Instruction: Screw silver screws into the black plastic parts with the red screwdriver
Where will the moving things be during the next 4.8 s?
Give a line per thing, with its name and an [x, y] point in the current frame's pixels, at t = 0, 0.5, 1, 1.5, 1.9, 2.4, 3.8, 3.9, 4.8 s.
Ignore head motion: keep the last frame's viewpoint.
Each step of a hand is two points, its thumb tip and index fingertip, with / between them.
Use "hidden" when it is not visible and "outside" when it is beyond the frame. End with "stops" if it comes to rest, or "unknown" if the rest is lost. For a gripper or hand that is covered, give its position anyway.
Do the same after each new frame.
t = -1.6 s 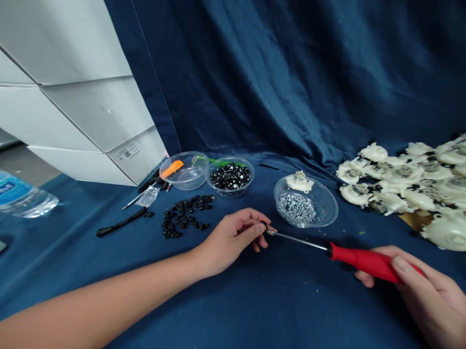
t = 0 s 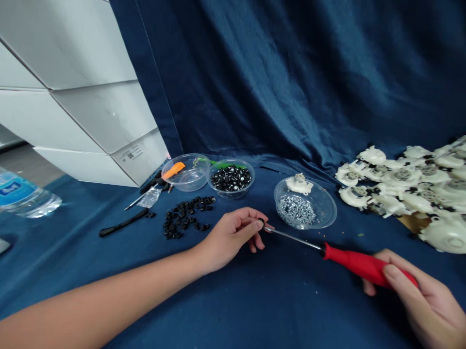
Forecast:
red-handled screwdriver: [355, 263] [353, 261] [353, 264] [351, 257] [349, 260] [351, 257] [340, 246] [345, 248] [343, 249]
small black plastic part with silver screw: [262, 224] [260, 220] [260, 219] [261, 221] [261, 222] [261, 222] [255, 214] stops
left hand: [265, 221]/[268, 223] [264, 217]/[267, 221] [263, 217]/[266, 220] [263, 216]/[265, 219] [263, 217]/[265, 220] [263, 218]/[265, 220] [257, 212]/[259, 214] stops
right hand: [380, 271]/[369, 272] [375, 277]/[365, 258] [372, 277]/[362, 262] [374, 271]/[362, 261] [373, 269]/[367, 284] [371, 263]/[365, 256] [361, 254]/[357, 258] [357, 258]/[360, 243] [352, 264]/[357, 244]

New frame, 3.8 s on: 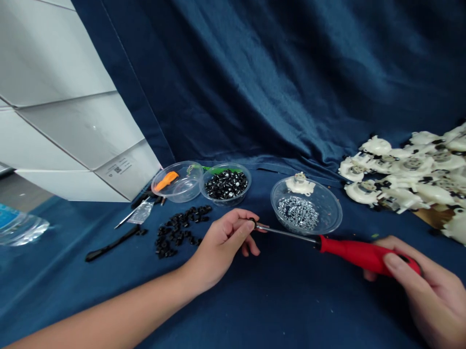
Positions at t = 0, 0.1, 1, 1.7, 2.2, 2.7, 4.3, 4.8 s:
left hand: [256, 221]/[258, 223] [255, 220]/[257, 221] [254, 219]/[257, 221] [256, 221]/[261, 217] [258, 224]/[262, 214] [260, 225]/[262, 221] [255, 218]/[260, 225] [257, 220]/[260, 225]
right hand: [379, 261]/[374, 264] [375, 267]/[376, 248] [371, 274]/[372, 249] [387, 262]/[371, 253] [397, 262]/[374, 253] [396, 263]/[374, 251] [398, 264]/[375, 248] [398, 265]/[373, 251]

